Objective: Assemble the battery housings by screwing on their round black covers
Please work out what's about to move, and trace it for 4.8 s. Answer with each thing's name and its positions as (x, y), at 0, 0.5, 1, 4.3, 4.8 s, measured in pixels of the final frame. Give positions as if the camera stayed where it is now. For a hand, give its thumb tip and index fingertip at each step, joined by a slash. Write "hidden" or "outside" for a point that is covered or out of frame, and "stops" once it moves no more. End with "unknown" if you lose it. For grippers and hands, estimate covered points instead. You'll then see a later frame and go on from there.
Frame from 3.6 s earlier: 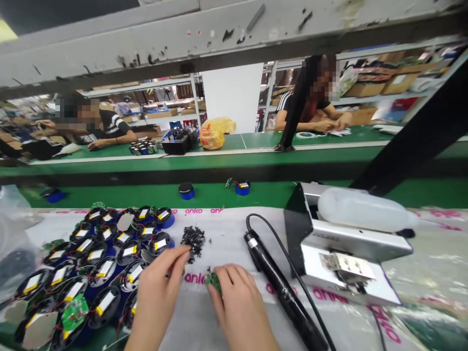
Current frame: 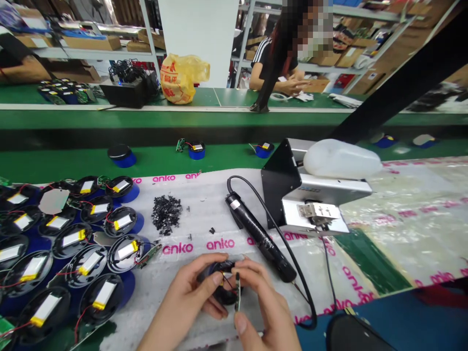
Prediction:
round black cover: hidden hidden hidden outside (255, 282)
round grey-backed circuit board: (238, 292) (236, 298) (225, 283) hidden (223, 272)
right hand: (239, 306)/(236, 273) (241, 309)/(236, 275) (234, 293)/(217, 270) outside (246, 301)/(254, 259)

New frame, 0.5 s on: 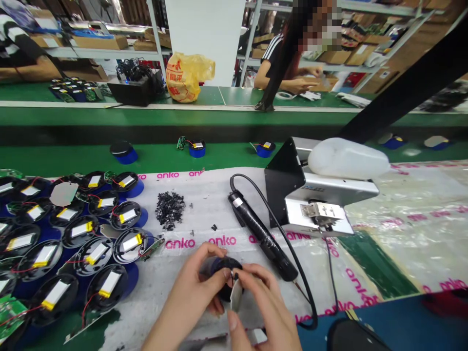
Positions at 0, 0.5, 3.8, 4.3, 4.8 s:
blue battery housing: (223, 276) (217, 276) hidden (221, 270) (221, 266)
round black cover: hidden hidden outside (255, 279) (245, 275)
round grey-backed circuit board: (236, 293) (225, 278) hidden (224, 268) (224, 265)
right hand: (241, 304)/(236, 270) (234, 288)/(218, 265) outside (246, 296)/(255, 256) (239, 292)/(237, 256)

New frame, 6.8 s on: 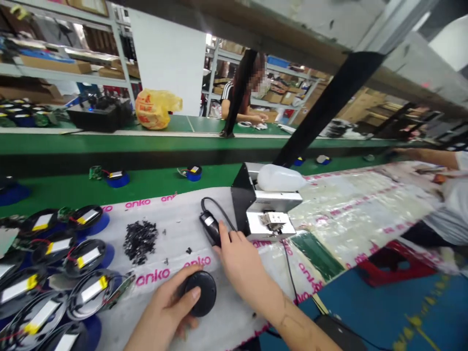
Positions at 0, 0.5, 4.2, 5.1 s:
blue battery housing: (197, 294) (225, 280) (223, 280) (226, 289)
round black cover: (200, 292) (226, 279) (228, 279) (228, 283)
black electric screwdriver: (227, 249) hidden hidden (328, 242)
left hand: (204, 284)/(202, 269) (229, 267)/(223, 259) (229, 270)/(227, 263) (235, 299)/(227, 262)

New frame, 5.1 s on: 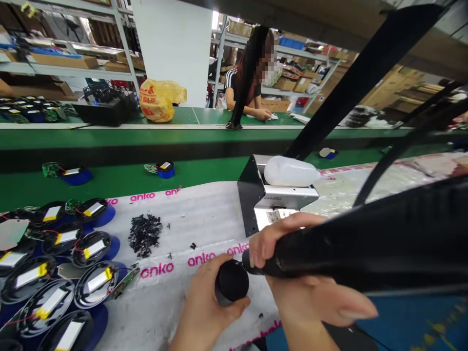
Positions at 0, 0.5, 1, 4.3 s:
blue battery housing: (231, 286) (233, 286) (233, 282) (147, 174)
round black cover: (233, 280) (234, 280) (234, 278) (146, 170)
black electric screwdriver: hidden hidden (342, 270) (229, 243)
left hand: (240, 296)/(233, 258) (242, 296)/(235, 259) (248, 294)/(241, 259) (141, 215)/(153, 197)
right hand: (371, 304)/(289, 228) (312, 292)/(262, 225) (274, 308)/(254, 235) (247, 263)/(222, 227)

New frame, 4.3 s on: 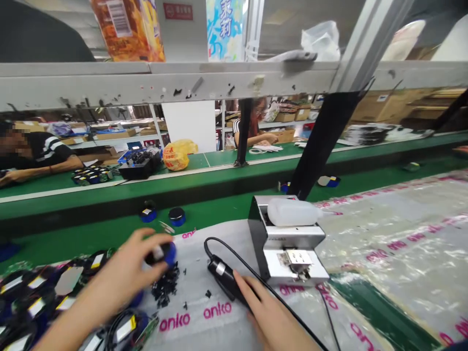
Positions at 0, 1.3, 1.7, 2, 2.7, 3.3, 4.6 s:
white plastic glue bottle: (292, 213) (284, 305) (274, 324) outside (297, 205) (293, 212) (293, 212)
blue battery housing: (161, 253) outside outside outside (212, 346) stops
round grey-backed circuit board: (167, 228) (214, 307) (214, 307) (214, 307) (214, 307) (211, 304) outside
left hand: (162, 262)/(171, 244) outside/(213, 320) outside/(214, 321) outside/(215, 321) (179, 331)/(188, 306) (182, 313)/(192, 310) (181, 333)/(185, 341)
right hand: (265, 319)/(234, 273) (276, 296)/(280, 267) (263, 333)/(266, 281) outside/(263, 307) (282, 212)/(279, 189) (211, 307)/(211, 302) outside

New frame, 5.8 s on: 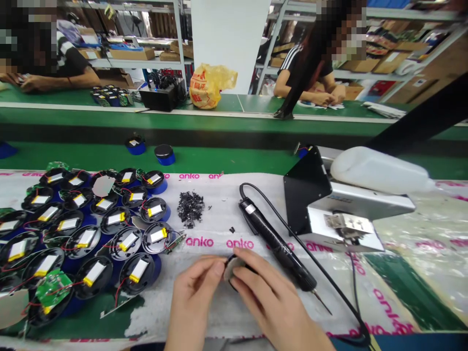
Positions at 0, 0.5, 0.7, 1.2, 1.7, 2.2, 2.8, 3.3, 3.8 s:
blue battery housing: (235, 267) (244, 276) (240, 277) (239, 277) (232, 278) (237, 277) (242, 277) stops
round grey-backed circuit board: (233, 270) (266, 281) (261, 297) (261, 294) (240, 279) (241, 278) (243, 276) (240, 278) (245, 280)
left hand: (224, 260)/(230, 262) (252, 299)/(243, 251) (253, 304)/(246, 255) (246, 268)/(248, 263) (229, 268)/(239, 252) (234, 269)/(240, 253) (242, 279)/(239, 253) (237, 269)/(239, 253) (236, 265)/(240, 252)
right hand: (242, 283)/(233, 271) (266, 285)/(256, 258) (262, 301)/(254, 274) (266, 299)/(252, 273) (247, 292)/(230, 275) (251, 282)/(229, 273) (245, 284)/(234, 271) (249, 285)/(237, 278) (253, 286)/(237, 272)

